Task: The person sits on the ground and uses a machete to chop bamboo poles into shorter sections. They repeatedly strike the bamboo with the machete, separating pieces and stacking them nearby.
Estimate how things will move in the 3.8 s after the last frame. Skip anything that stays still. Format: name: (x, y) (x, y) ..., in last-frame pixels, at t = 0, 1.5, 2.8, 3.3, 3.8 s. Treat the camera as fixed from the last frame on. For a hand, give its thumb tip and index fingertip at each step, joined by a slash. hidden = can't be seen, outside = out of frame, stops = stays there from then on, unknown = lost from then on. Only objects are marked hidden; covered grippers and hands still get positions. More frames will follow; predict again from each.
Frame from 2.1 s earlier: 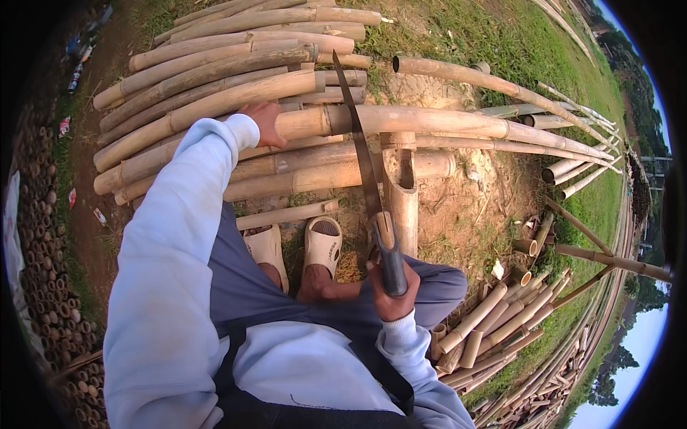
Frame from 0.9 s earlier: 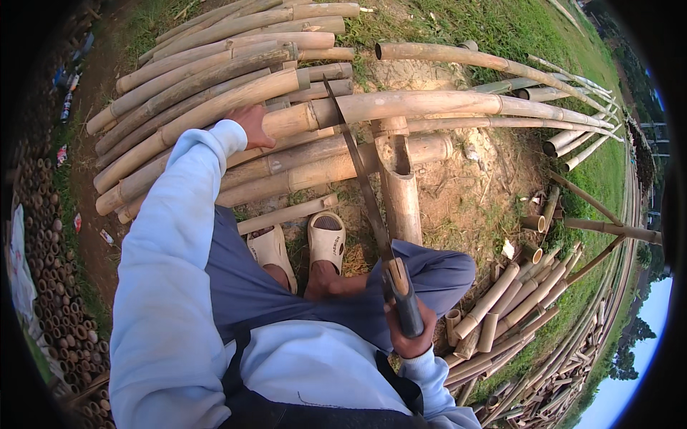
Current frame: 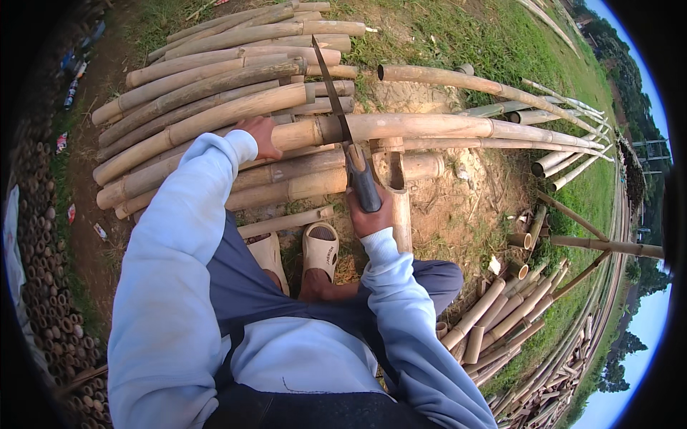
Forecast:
hand saw with dark blade: (348, 137) (378, 239) (366, 210) (375, 237) (363, 197)
right hand: (351, 191)/(356, 190) (387, 330)/(392, 315) (374, 287)/(380, 273) (383, 326)/(388, 308) (369, 270)/(372, 262)

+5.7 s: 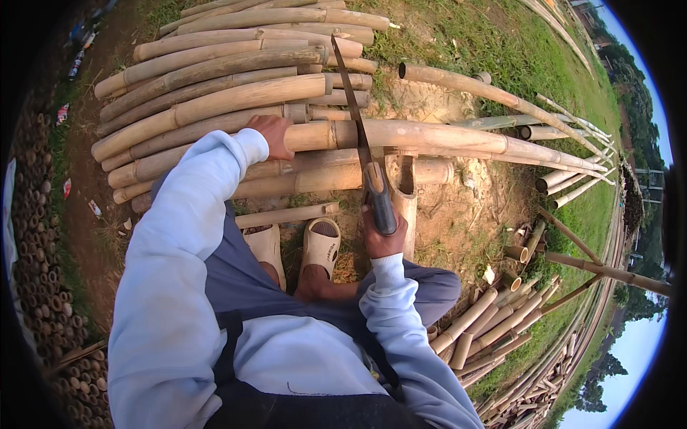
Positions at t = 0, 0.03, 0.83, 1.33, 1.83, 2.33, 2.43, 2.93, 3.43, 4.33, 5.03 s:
hand saw with dark blade: (363, 148) (362, 143) (368, 161) (371, 175) (377, 220) (382, 245) (384, 248) (448, 331) (408, 284) (360, 246) (351, 254)
thick tan bamboo section: (231, 146) (230, 145) (230, 149) (228, 143) (229, 144) (231, 139) (229, 136) (232, 134) (227, 153) (228, 162) (229, 161)
left hand: (288, 157)/(286, 132) (288, 155)/(286, 129) (287, 157)/(284, 133) (286, 154)/(284, 127) (286, 151)/(286, 126) (285, 146)/(284, 121) (286, 145)/(284, 121) (291, 142)/(286, 117) (289, 157)/(291, 126) (297, 165)/(299, 136) (294, 165)/(302, 137)
right hand: (363, 217)/(369, 208) (363, 214)/(369, 205) (363, 235)/(370, 236) (365, 244)/(371, 240) (368, 279)/(374, 274) (375, 308)/(383, 303) (375, 311)/(382, 308) (426, 390)/(433, 382) (405, 339)/(412, 331) (378, 298)/(386, 290) (373, 294)/(382, 289)

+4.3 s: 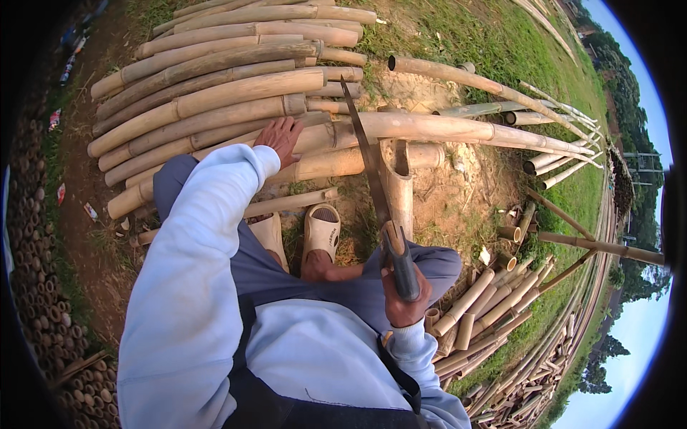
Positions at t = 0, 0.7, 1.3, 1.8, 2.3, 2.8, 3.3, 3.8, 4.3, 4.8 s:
hand saw with dark blade: (379, 198) (371, 207) (461, 250) (522, 271) (504, 269) (478, 306) (453, 295) (475, 279) stops
thick tan bamboo section: (228, 157) (228, 156) (235, 154) (222, 54) (223, 48) (219, 42) stops
slender tan bamboo section: hidden hidden hidden hidden hidden (258, 143) (258, 143) (232, 148) (236, 141) (241, 139)
left hand: (296, 156)/(297, 128) (292, 157)/(300, 129) (282, 154)/(300, 123) (281, 56)/(299, 34) (268, 37)/(279, 20) (194, 115)/(194, 104) (220, 159)/(212, 137) (178, 155)/(181, 152) (193, 161)/(194, 149) (201, 159)/(202, 147)
right hand: (386, 273)/(393, 265) (381, 269)/(389, 264) (441, 289)/(440, 295) (481, 303)/(483, 302) (467, 305)/(464, 310) (440, 302)/(446, 303) (404, 294)/(414, 293) (442, 293)/(447, 289) (427, 275)/(453, 270) (487, 280)/(533, 277)

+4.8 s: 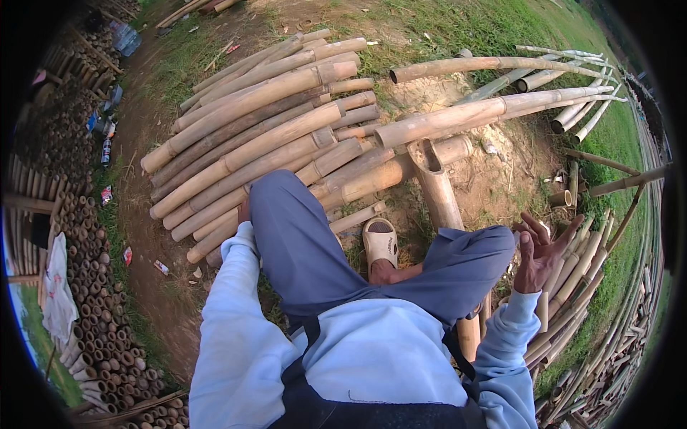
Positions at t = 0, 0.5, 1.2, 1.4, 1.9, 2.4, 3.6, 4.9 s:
thick tan bamboo section: (243, 103) (243, 103) (243, 103) (243, 103) (243, 103) (243, 103) (243, 103) (228, 100)
slender tan bamboo section: (290, 182) (257, 212) (248, 236) (243, 238) (245, 238) (241, 222) (305, 177) (305, 177)
left hand: (257, 206)/(256, 196) (263, 205)/(261, 195) (264, 206)/(263, 200) (266, 206)/(264, 200) (266, 208)/(265, 202) (263, 205)/(262, 195) (242, 140)/(231, 121) (255, 88)/(241, 84)
right hand: (527, 234)/(575, 220) (506, 239)/(520, 221) (489, 230)/(538, 205) (491, 242)/(522, 220) (484, 251)/(498, 237) (484, 251)/(498, 239) (487, 251)/(499, 239) (490, 252)/(502, 241)

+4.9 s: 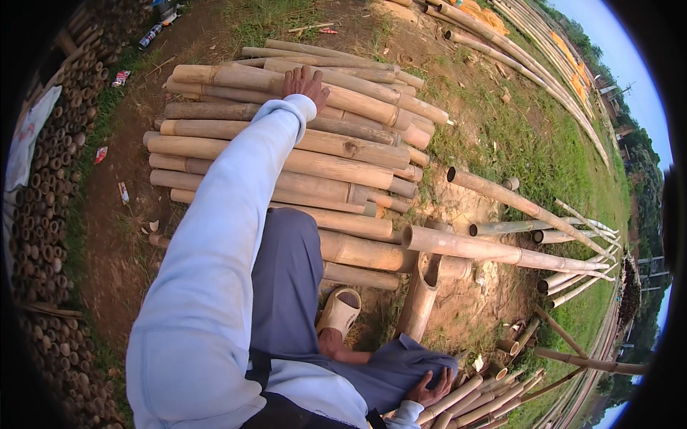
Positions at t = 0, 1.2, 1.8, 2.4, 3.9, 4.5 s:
thick tan bamboo section: (295, 86) (323, 82) stops
left hand: (328, 93)/(317, 78) (404, 103)/(392, 95) (287, 264)/(287, 225) (272, 344)/(282, 326) (269, 336)/(277, 322) (273, 339)/(280, 328)
right hand: (431, 372)/(446, 369) (425, 371)/(448, 368) (464, 352)/(483, 349) unknown

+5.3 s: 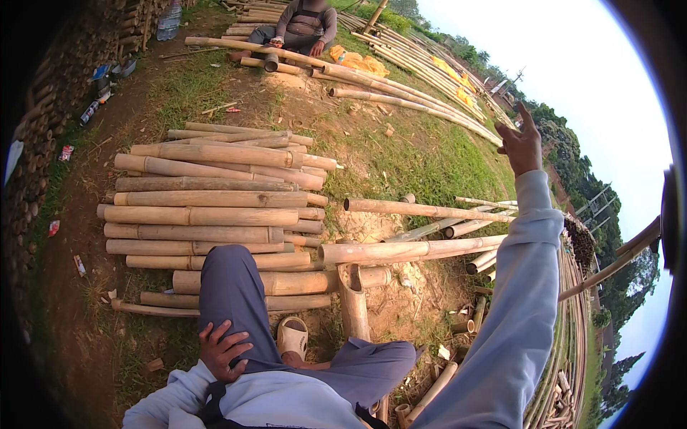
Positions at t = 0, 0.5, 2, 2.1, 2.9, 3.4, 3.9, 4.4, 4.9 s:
left hand: (244, 362)/(248, 349) (239, 360)/(242, 348) (231, 361)/(234, 347) (232, 361)/(235, 347) (241, 361)/(244, 348) (238, 354)/(241, 334) (223, 301)/(206, 274) (259, 356)/(265, 335) (212, 332)/(209, 317)
right hand: (496, 123)/(516, 103) (483, 128)/(513, 110) unknown

